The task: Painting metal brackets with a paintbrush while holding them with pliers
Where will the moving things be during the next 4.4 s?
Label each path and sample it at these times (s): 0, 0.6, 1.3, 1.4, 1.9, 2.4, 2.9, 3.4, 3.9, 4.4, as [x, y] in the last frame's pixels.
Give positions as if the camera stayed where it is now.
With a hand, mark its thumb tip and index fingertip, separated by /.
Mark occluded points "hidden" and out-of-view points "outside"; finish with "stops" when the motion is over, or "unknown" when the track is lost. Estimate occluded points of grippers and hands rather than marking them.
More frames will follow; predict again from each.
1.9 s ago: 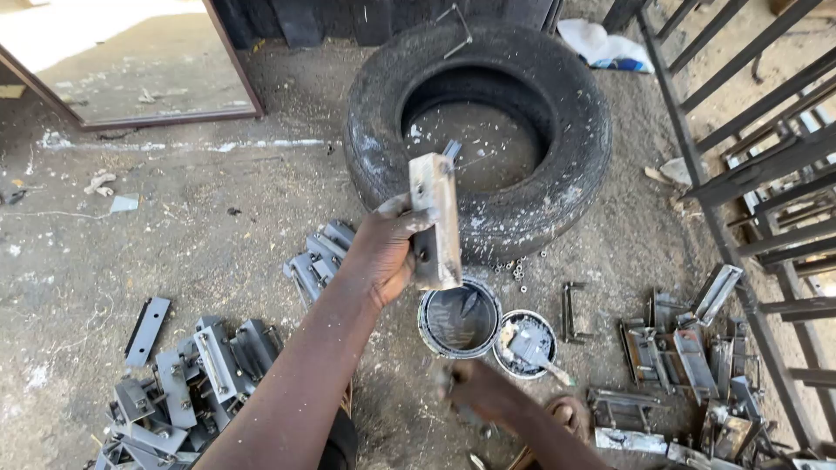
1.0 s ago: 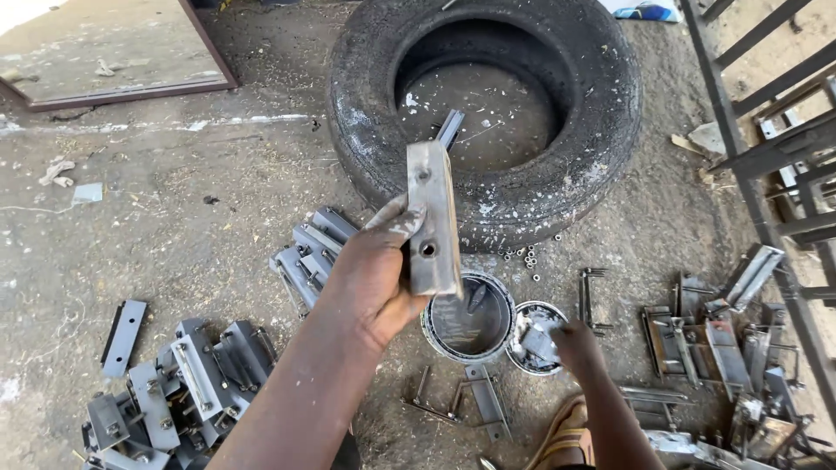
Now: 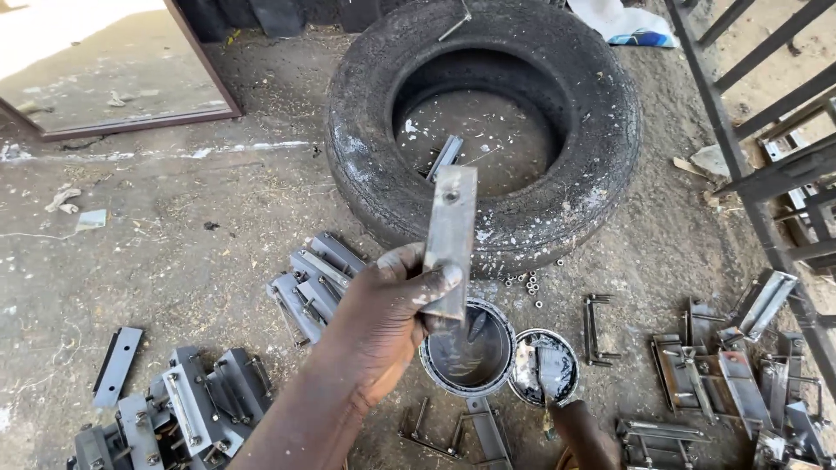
metal angle bracket with holes: [449, 245] [421, 239] [429, 209] [426, 207] [383, 208] [378, 202] [398, 211] [430, 228] [439, 232] [474, 248]
paintbrush with green-tipped handle: [562, 362] [576, 344] [555, 327] [557, 318] [472, 329] [458, 328] [488, 346] [491, 344] [516, 318] [645, 282]
left hand: [455, 280]/[460, 268] [411, 254]/[428, 250] [418, 247]/[426, 240] [412, 243]/[422, 242] [380, 238]/[391, 237] [373, 231]/[385, 231] [385, 243]/[397, 245] [407, 256]/[421, 247] [404, 258]/[409, 249] [415, 258]/[420, 258]

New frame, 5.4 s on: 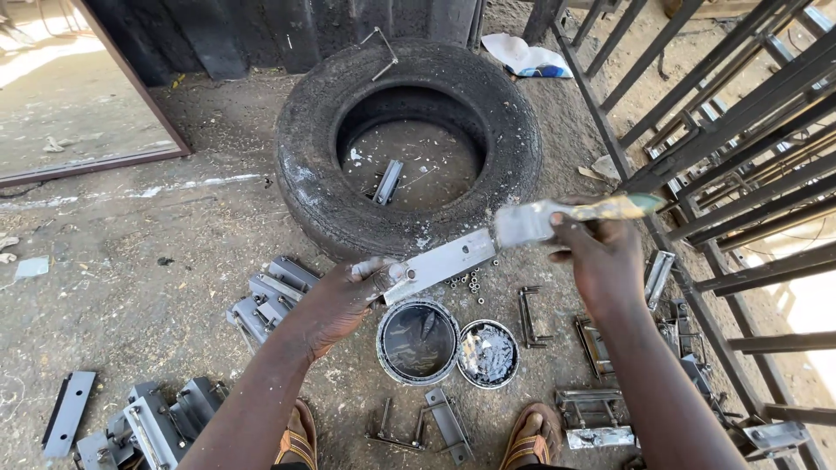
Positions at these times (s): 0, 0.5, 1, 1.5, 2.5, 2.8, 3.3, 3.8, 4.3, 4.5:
metal angle bracket with holes: [440, 265] [436, 257] [440, 254] [438, 250] [450, 247] [458, 241] [466, 247] [435, 225] [436, 221] [413, 214]
paintbrush with green-tipped handle: [572, 215] [538, 235] [493, 263] [547, 223] [573, 213] [540, 261] [540, 264] [493, 295] [523, 259] [489, 316]
left hand: [403, 263]/[413, 274] [392, 260]/[402, 271] [399, 270]/[408, 269] [401, 253]/[411, 271] [408, 257]/[397, 286] [418, 253]/[408, 281] [422, 260]/[427, 277] [404, 263]/[418, 258] [403, 257]/[417, 249] [393, 251]/[408, 247]
right hand: [550, 222]/[551, 210] [514, 250]/[516, 229] [479, 270]/[471, 248] [528, 231]/[532, 209] [558, 220]/[559, 199] [522, 252]/[520, 232] [531, 250]/[533, 231] [469, 296]/[455, 268] [509, 261]/[496, 233] [471, 322]/[448, 294]

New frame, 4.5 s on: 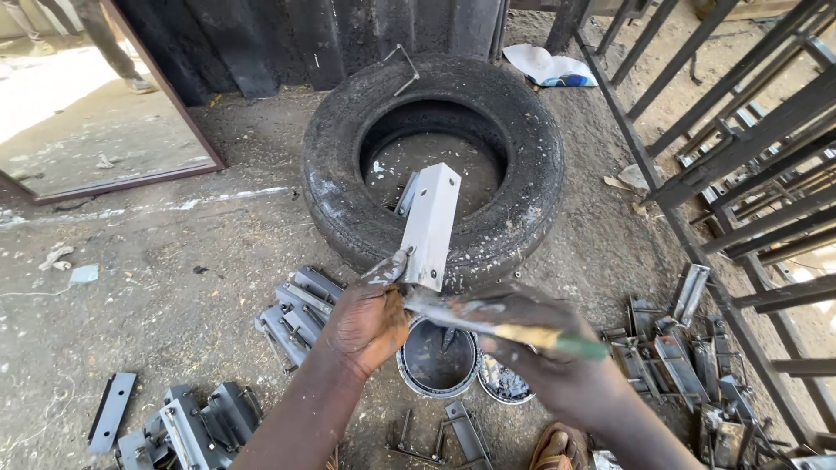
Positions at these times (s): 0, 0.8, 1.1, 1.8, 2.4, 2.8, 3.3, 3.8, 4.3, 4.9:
metal angle bracket with holes: [430, 227] [456, 220] [456, 222] [452, 237] [455, 233] [469, 237] [495, 267] [488, 264] [476, 272] [469, 296]
paintbrush with green-tipped handle: [503, 329] [523, 278] [533, 267] [512, 343] [543, 288] [538, 282] [657, 226] [621, 247] [605, 257] [551, 264]
left hand: [410, 263]/[425, 259] [419, 262]/[433, 257] [419, 257]/[431, 251] [423, 267]/[439, 257] [424, 267]/[435, 260] [432, 267]/[444, 258] [446, 287]/[469, 273] [443, 282]/[455, 279] [438, 313]/[448, 304] [450, 324]/[461, 313]
right hand: [484, 335]/[462, 307] [519, 287]/[510, 270] [528, 279]/[521, 257] [490, 345]/[466, 326] [525, 302]/[513, 268] [529, 293]/[515, 268] [629, 235]/[637, 213] [589, 258]/[591, 235] [591, 261]/[586, 234] [549, 267]/[542, 248]

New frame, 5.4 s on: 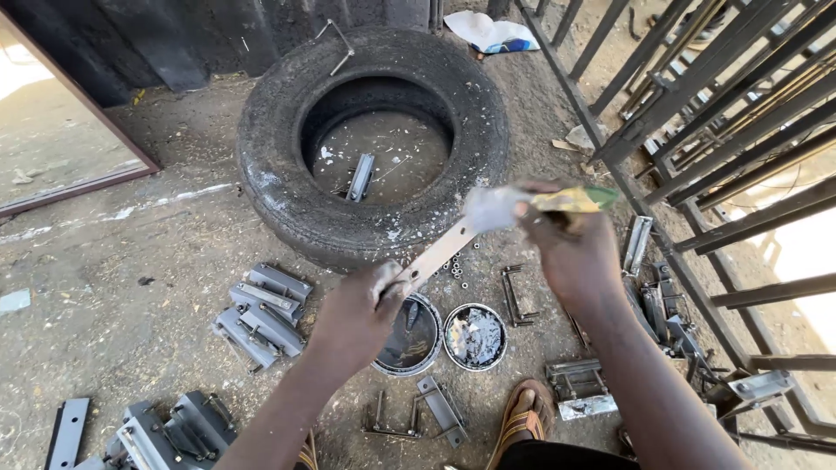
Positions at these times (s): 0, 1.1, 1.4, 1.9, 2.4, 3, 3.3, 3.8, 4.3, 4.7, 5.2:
metal angle bracket with holes: [438, 253] [437, 265] [422, 265] [393, 265] [396, 266] [292, 210] [278, 220] [275, 223] [301, 223] [368, 234] [416, 250]
paintbrush with green-tipped handle: [536, 204] [532, 223] [429, 285] [423, 281] [396, 303] [423, 320] [400, 325] [410, 324] [435, 321] [489, 248] [482, 242]
left hand: [395, 304]/[403, 293] [394, 301]/[394, 295] [399, 309]/[396, 319] [389, 282]/[394, 307] [385, 278]/[388, 299] [271, 255]/[288, 264] [257, 256]/[273, 264] [255, 254]/[250, 274] [276, 256]/[294, 258] [325, 259]/[331, 263] [382, 271]/[395, 274]
right hand: [517, 216]/[517, 191] [518, 231]/[517, 231] [442, 295]/[437, 291] [434, 291]/[430, 277] [417, 306]/[405, 288] [418, 319]/[422, 322] [396, 333]/[404, 327] [400, 333]/[409, 332] [434, 321]/[434, 314] [494, 244]/[487, 248] [479, 238]/[476, 242]

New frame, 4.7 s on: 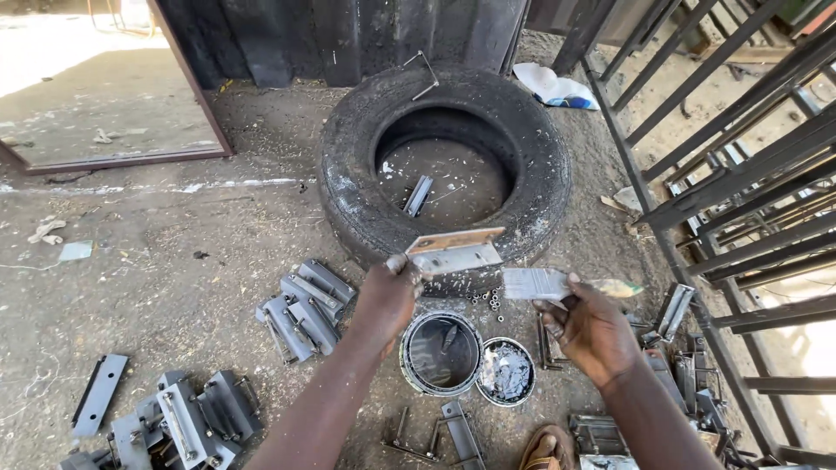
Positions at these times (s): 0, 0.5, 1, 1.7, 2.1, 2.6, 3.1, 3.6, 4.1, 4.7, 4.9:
metal angle bracket with holes: [455, 251] [505, 273] [515, 276] [515, 272] [488, 284] [504, 295] [492, 280] [497, 283] [508, 285] [511, 263] [507, 258]
paintbrush with green-tipped handle: [568, 285] [566, 277] [633, 269] [635, 268] [623, 269] [554, 273] [538, 272] [563, 265] [544, 268] [576, 245] [600, 246]
left hand: [414, 266]/[412, 271] [471, 287]/[479, 292] [480, 285]/[484, 289] [468, 291]/[470, 301] [441, 290]/[446, 308] [466, 290]/[463, 319] [461, 282]/[450, 289] [464, 287]/[465, 299] [483, 282]/[483, 298] [468, 267]/[473, 283] [469, 266]/[473, 282]
right hand: [573, 281]/[566, 284] [565, 274]/[558, 276] [614, 267]/[611, 270] [618, 269]/[616, 257] [604, 275]/[600, 256] [540, 285]/[541, 263] [534, 286]/[529, 269] [551, 283]/[550, 265] [541, 281]/[542, 263] [570, 264]/[573, 246] [583, 253]/[587, 238]

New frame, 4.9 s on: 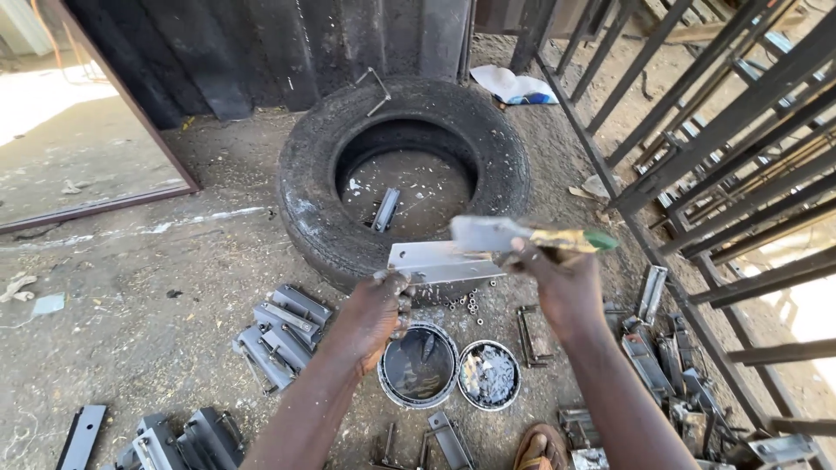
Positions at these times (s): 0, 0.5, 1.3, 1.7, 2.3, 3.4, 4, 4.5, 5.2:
metal angle bracket with holes: [444, 261] [436, 248] [446, 256] [445, 256] [447, 271] [450, 266] [438, 277] [443, 257] [440, 244]
paintbrush with green-tipped handle: [529, 238] [553, 226] [517, 241] [516, 243] [508, 240] [489, 236] [496, 234] [508, 238] [547, 234]
left hand: [407, 273]/[414, 288] [393, 266]/[405, 281] [406, 272]/[410, 284] [404, 271]/[414, 282] [415, 274]/[420, 296] [419, 275]/[424, 293] [424, 293]/[414, 300] [407, 277]/[413, 290] [399, 257]/[414, 267]
right hand: [512, 247]/[517, 231] [535, 243]/[543, 225] [508, 253]/[513, 235] [498, 263]/[501, 243] [480, 253]/[489, 227] [478, 252]/[478, 238] [484, 249]/[483, 233] [491, 250]/[494, 230] [539, 242]/[538, 235]

